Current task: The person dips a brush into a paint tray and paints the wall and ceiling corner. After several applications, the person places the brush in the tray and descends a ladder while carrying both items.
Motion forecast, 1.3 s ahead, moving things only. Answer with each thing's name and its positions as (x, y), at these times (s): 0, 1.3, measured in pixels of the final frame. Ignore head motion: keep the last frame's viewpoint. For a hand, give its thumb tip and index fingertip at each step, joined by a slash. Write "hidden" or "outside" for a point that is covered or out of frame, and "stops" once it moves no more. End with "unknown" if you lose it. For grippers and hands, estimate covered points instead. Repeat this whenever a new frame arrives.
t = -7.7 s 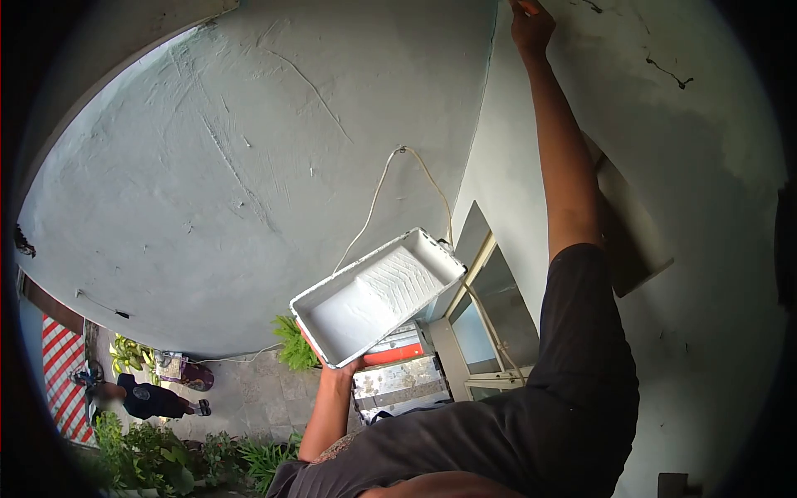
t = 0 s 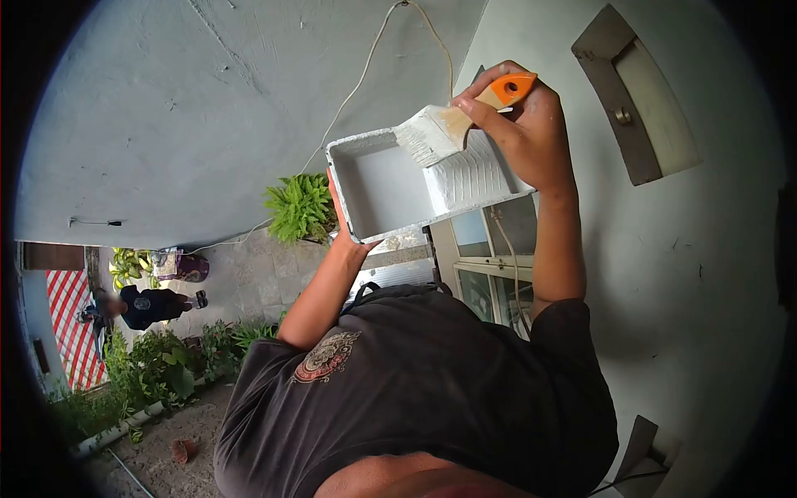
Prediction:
white paint tray: (426, 178) (411, 182)
paintbrush with orange-tipped wooden handle: (458, 120) (361, 158)
left hand: (334, 169)/(388, 156) (316, 179)/(365, 153)
right hand: (470, 101)/(478, 96) (345, 156)/(360, 144)

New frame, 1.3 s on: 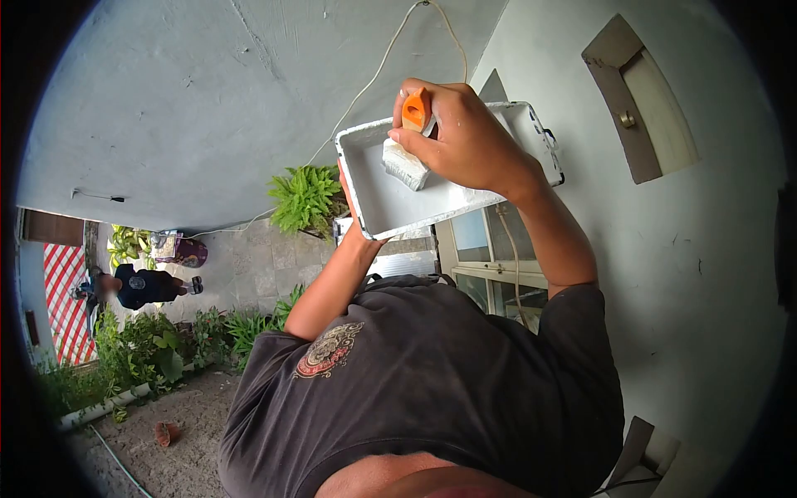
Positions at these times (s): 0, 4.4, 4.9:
paintbrush with orange-tipped wooden handle: (412, 137) outside outside
right hand: (397, 133)/(412, 124) outside outside

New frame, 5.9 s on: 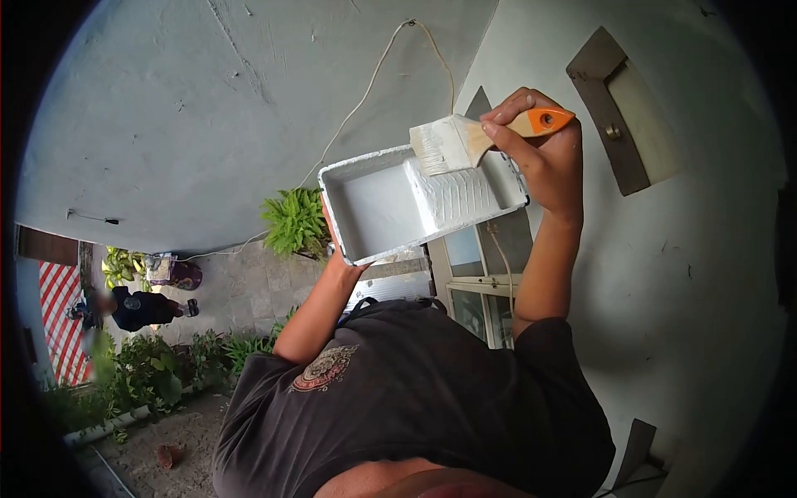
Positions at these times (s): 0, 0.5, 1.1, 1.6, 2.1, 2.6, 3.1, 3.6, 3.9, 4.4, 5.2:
white paint tray: (421, 199) (405, 195) (381, 172) (383, 165) (384, 169) (374, 189) (394, 197) (404, 211) (399, 204) (402, 180) (434, 174)
paintbrush with orange-tipped wooden handle: (483, 134) outside hidden outside outside (460, 124) (471, 168) (475, 190) (471, 184) (484, 169) (510, 193)
left hand: (331, 208)/(373, 193) (326, 214)/(362, 201) (316, 195)/(343, 179) (328, 180)/(349, 169) (322, 186)/(350, 169) (305, 216)/(341, 190) (331, 216)/(352, 198) (328, 216)/(351, 199) (325, 214)/(349, 198) (395, 259)/(380, 239) (396, 258)/(376, 236)
right hand: (498, 121)/(505, 125) (552, 8)/(559, 8) unknown

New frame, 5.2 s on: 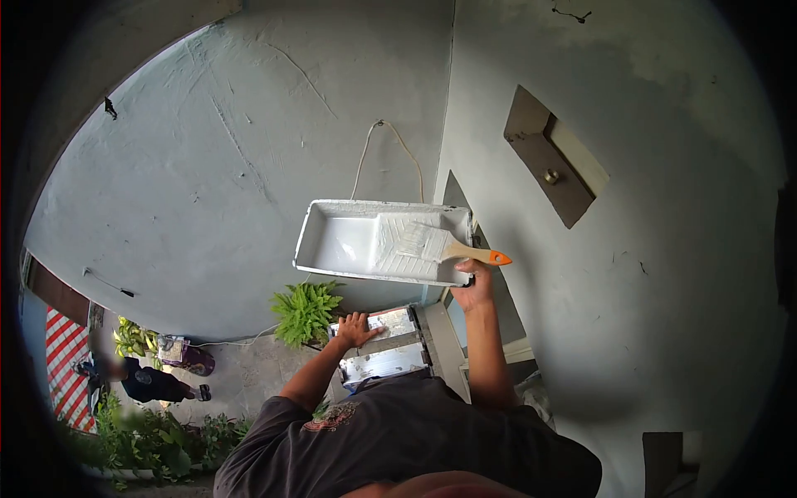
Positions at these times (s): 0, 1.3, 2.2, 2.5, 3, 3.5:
white paint tray: (384, 243) (372, 232) (371, 220) (374, 245) (372, 265) (382, 275)
paintbrush with orange-tipped wooden handle: (451, 248) (437, 240) (434, 219) (438, 234) (437, 241) (390, 241)
left hand: (382, 332)/(364, 315) (371, 332)/(363, 314) (339, 288)/(353, 293) (321, 257)/(341, 251) (304, 280)/(334, 268) (321, 282)/(349, 268)
right hand: (462, 267)/(458, 252) (446, 258)/(441, 241) (447, 231)/(437, 217) (453, 245)/(438, 228) (458, 236)/(449, 218) (396, 216)/(401, 229)

